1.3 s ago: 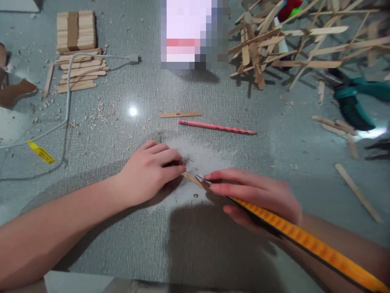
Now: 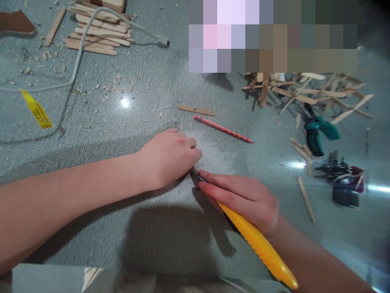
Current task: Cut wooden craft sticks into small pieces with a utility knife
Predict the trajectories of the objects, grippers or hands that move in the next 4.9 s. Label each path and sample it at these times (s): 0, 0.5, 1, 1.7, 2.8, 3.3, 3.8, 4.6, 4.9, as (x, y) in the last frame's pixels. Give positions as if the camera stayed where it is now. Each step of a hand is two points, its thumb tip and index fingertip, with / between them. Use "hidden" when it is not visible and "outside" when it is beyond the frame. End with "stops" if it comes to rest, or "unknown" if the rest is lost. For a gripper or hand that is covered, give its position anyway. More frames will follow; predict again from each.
wooden craft stick: (193, 169) (193, 168) (195, 170) (195, 167) (193, 157) (195, 170) stops
yellow and black utility knife: (247, 232) (247, 227) (242, 227) (291, 225) (317, 198) (317, 198) (312, 200) (278, 213) (270, 219)
left hand: (186, 162)/(183, 164) (183, 163)/(184, 165) (183, 163)/(184, 165) (192, 167)/(190, 163) (197, 159)/(208, 159) (195, 165)/(196, 165) (192, 165)/(189, 168) (189, 165)/(189, 170) (192, 163)/(188, 170)
right hand: (210, 194)/(197, 188) (211, 191)/(199, 185) (211, 193)/(195, 180) (242, 196)/(242, 187) (266, 170)/(252, 162) (262, 173)/(248, 163) (254, 176)/(239, 169) (218, 184)/(213, 183) (214, 186)/(210, 184)

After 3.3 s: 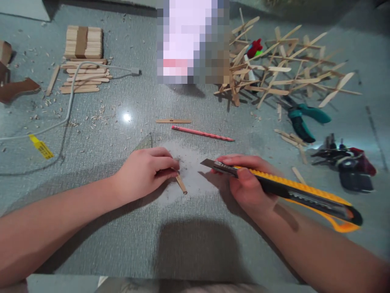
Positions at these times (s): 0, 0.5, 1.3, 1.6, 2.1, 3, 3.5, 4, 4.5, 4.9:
yellow and black utility knife: (282, 190) (273, 192) (242, 208) (237, 214) (230, 224) (233, 219) (226, 216) (221, 223) stops
right hand: (236, 172)/(222, 164) (227, 175)/(214, 171) (198, 187)/(190, 187) (195, 189)/(190, 188) (196, 191)/(186, 192) (203, 194)/(186, 184) (198, 193)/(183, 190) (198, 195)/(179, 189) (198, 195)/(180, 190) (199, 194)/(183, 191)

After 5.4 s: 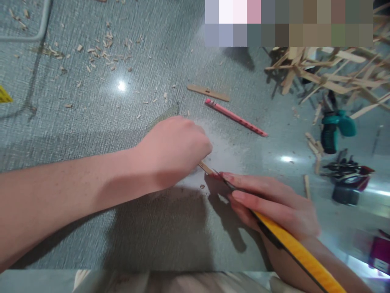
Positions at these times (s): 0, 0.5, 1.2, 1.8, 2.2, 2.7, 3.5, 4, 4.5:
yellow and black utility knife: (280, 236) (274, 228) (262, 234) (265, 235) (268, 233) (274, 227) (262, 231) (269, 229) (261, 232)
right hand: (228, 193)/(225, 186) (222, 190)/(218, 182) (218, 193)/(212, 186) (219, 193)/(215, 187) (221, 191)/(217, 186) (222, 190)/(222, 185) (218, 190)/(213, 188) (221, 188)/(218, 188) (220, 191)/(215, 185)

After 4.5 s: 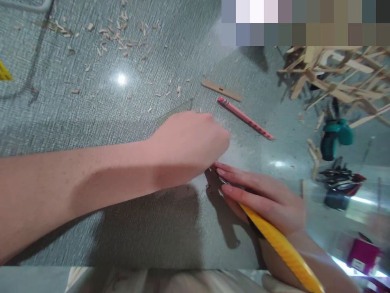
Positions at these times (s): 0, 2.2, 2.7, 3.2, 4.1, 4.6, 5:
wooden craft stick: (212, 167) (209, 160) (226, 158) (243, 157) (259, 184) (244, 220) (239, 193)
yellow and black utility knife: (271, 234) (277, 236) (302, 247) (371, 240) (357, 254) (317, 262) (313, 250)
left hand: (202, 151)/(201, 161) (200, 154)/(194, 160) (223, 153)/(213, 158) (229, 160)/(235, 164) (246, 189)/(247, 197) (251, 224)/(245, 231) (256, 200)/(234, 199)
right hand: (225, 191)/(226, 185) (230, 189)/(214, 188) (236, 213)/(255, 210) (321, 229)/(300, 216) (317, 256)/(290, 247) (277, 257)/(277, 259) (298, 257)/(283, 268)

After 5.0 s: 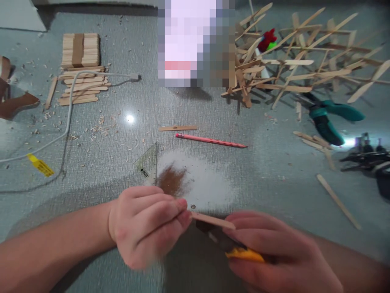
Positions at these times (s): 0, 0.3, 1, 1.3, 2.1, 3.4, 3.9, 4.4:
wooden craft stick: (193, 215) (171, 169) (188, 176) (188, 177) (190, 182) hidden (200, 236) (183, 193)
yellow and black utility knife: (265, 260) (269, 252) (278, 230) (278, 230) (281, 238) outside (266, 289) (306, 242)
left hand: (187, 220)/(181, 221) (160, 161)/(162, 169) (182, 180)/(188, 177) (183, 180)/(188, 177) (184, 189)/(191, 188) unknown

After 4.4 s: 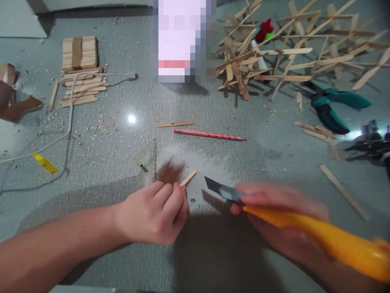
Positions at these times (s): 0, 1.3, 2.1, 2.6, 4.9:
wooden craft stick: (181, 186) (180, 182) (183, 177) stops
yellow and black utility knife: (299, 225) (288, 209) (276, 206) (257, 211) (269, 203)
left hand: (185, 198)/(184, 193) (177, 193)/(179, 190) (182, 187)/(195, 166) (181, 188)/(196, 168) (177, 194)/(196, 173)
right hand: (275, 235)/(235, 209) (228, 193)/(232, 192) (214, 189)/(208, 188) (198, 189)/(190, 189) (223, 192)/(222, 190)

